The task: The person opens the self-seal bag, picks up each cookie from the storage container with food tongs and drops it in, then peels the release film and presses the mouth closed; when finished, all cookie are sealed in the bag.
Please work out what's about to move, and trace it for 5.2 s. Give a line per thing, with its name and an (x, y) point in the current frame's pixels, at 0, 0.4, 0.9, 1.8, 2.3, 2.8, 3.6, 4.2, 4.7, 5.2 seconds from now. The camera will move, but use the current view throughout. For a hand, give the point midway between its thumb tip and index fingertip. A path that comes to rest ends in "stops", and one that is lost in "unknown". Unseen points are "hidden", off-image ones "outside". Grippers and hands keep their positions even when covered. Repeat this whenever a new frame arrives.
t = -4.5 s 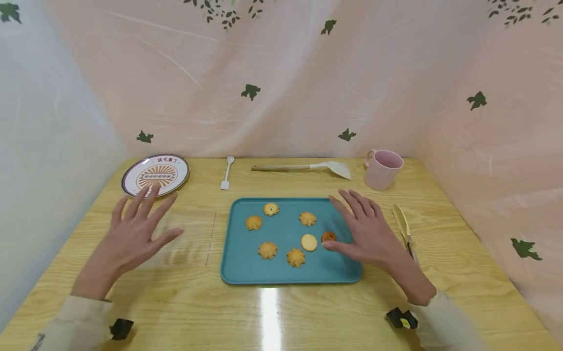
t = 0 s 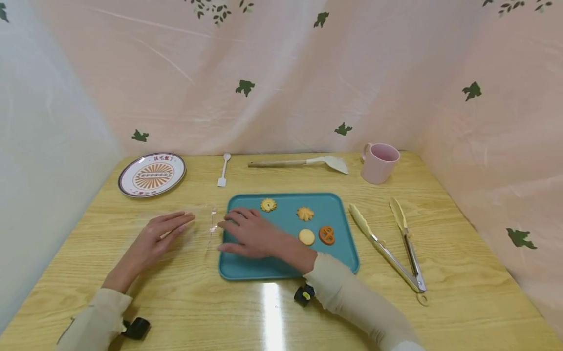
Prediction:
yellow-tipped metal tongs: (392, 244) (392, 244) (392, 244) (392, 244) (394, 243) (393, 243) (397, 237) (397, 236) (393, 227) (367, 224)
right hand: (220, 236) (261, 223) (329, 215) (400, 230) (401, 244) (398, 247) (398, 247) (401, 240) (397, 231) (371, 227)

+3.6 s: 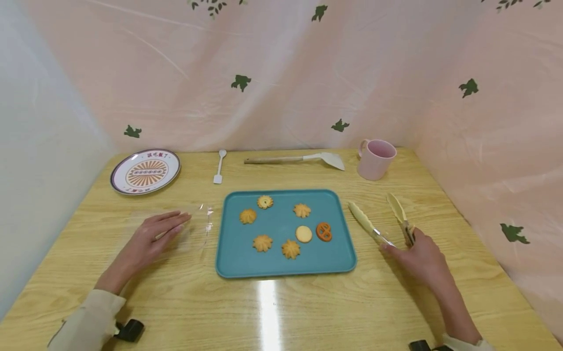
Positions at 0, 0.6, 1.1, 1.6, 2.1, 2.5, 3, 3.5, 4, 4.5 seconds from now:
yellow-tipped metal tongs: (396, 235) (396, 234) (392, 225) (367, 223) (352, 222) (349, 224) (346, 225) (344, 224) stops
right hand: (395, 244) (398, 237) (394, 228) (368, 225) (351, 226) (348, 226) (345, 226) stops

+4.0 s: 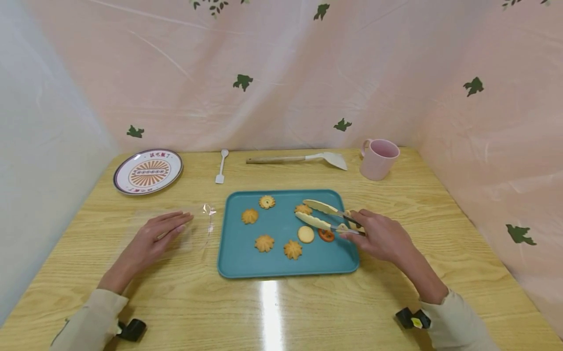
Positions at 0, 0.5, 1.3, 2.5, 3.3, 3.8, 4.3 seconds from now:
yellow-tipped metal tongs: (346, 223) (343, 222) (318, 220) (256, 227) (234, 228) (228, 228) (224, 229)
golden flower-shaped cookie: (304, 210) (299, 209) (271, 211) (211, 227) (192, 229) (185, 232) (179, 235)
right hand: (347, 227) (343, 226) (316, 223) (257, 230) (236, 230) (230, 231) (225, 232)

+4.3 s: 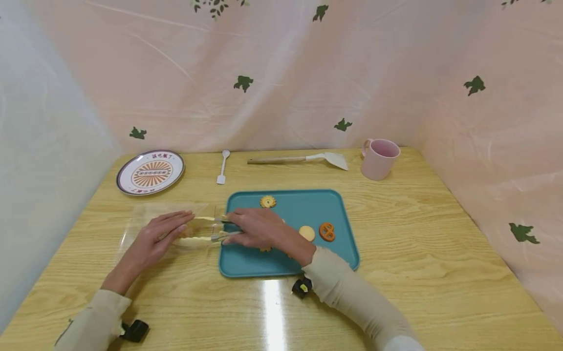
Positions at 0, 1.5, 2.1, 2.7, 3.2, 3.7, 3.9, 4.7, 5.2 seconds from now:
yellow-tipped metal tongs: (224, 228) (293, 218) (294, 217) (294, 217) (293, 216) (272, 217) (263, 220) (233, 224) (230, 223)
golden round swirl cookie: (251, 215) (251, 215) (251, 215) (250, 214) (247, 213) (227, 217) (215, 222) (188, 227) (186, 227)
right hand: (226, 231) (291, 219) (294, 219) (294, 219) (293, 217) (276, 221) (265, 223) (235, 226) (234, 226)

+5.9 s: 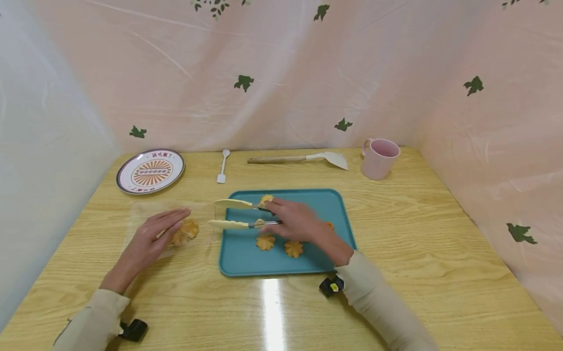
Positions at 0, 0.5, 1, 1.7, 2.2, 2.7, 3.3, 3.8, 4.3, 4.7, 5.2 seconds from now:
yellow-tipped metal tongs: (262, 216) (298, 209) (312, 209) (311, 209) (311, 208) (310, 207) (309, 206) (305, 208) (294, 211) (279, 214) (258, 218)
pale cookie with dark center: (267, 199) (267, 199) (267, 199) (267, 199) (267, 199) (267, 201) (267, 201) (262, 205) (248, 208) (233, 215) (211, 223)
right hand: (263, 218) (296, 209) (311, 210) (311, 210) (310, 209) (310, 209) (309, 209) (304, 210) (295, 213) (280, 218) (260, 222)

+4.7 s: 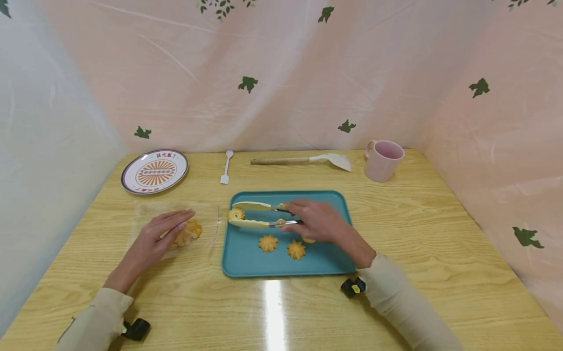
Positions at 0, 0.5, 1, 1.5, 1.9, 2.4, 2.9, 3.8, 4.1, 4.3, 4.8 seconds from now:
yellow-tipped metal tongs: (282, 215) (261, 219) (247, 223) (239, 224) (235, 224) (234, 224) (249, 221) (300, 218) (308, 225) (312, 232) (316, 240)
pale cookie with dark center: (237, 215) (215, 223) (200, 227) (195, 228) (190, 230) (186, 236) stops
right hand: (283, 219) (263, 222) (249, 224) (241, 226) (238, 227) (236, 227) (251, 222) (299, 220) (308, 229) (312, 236) (318, 241)

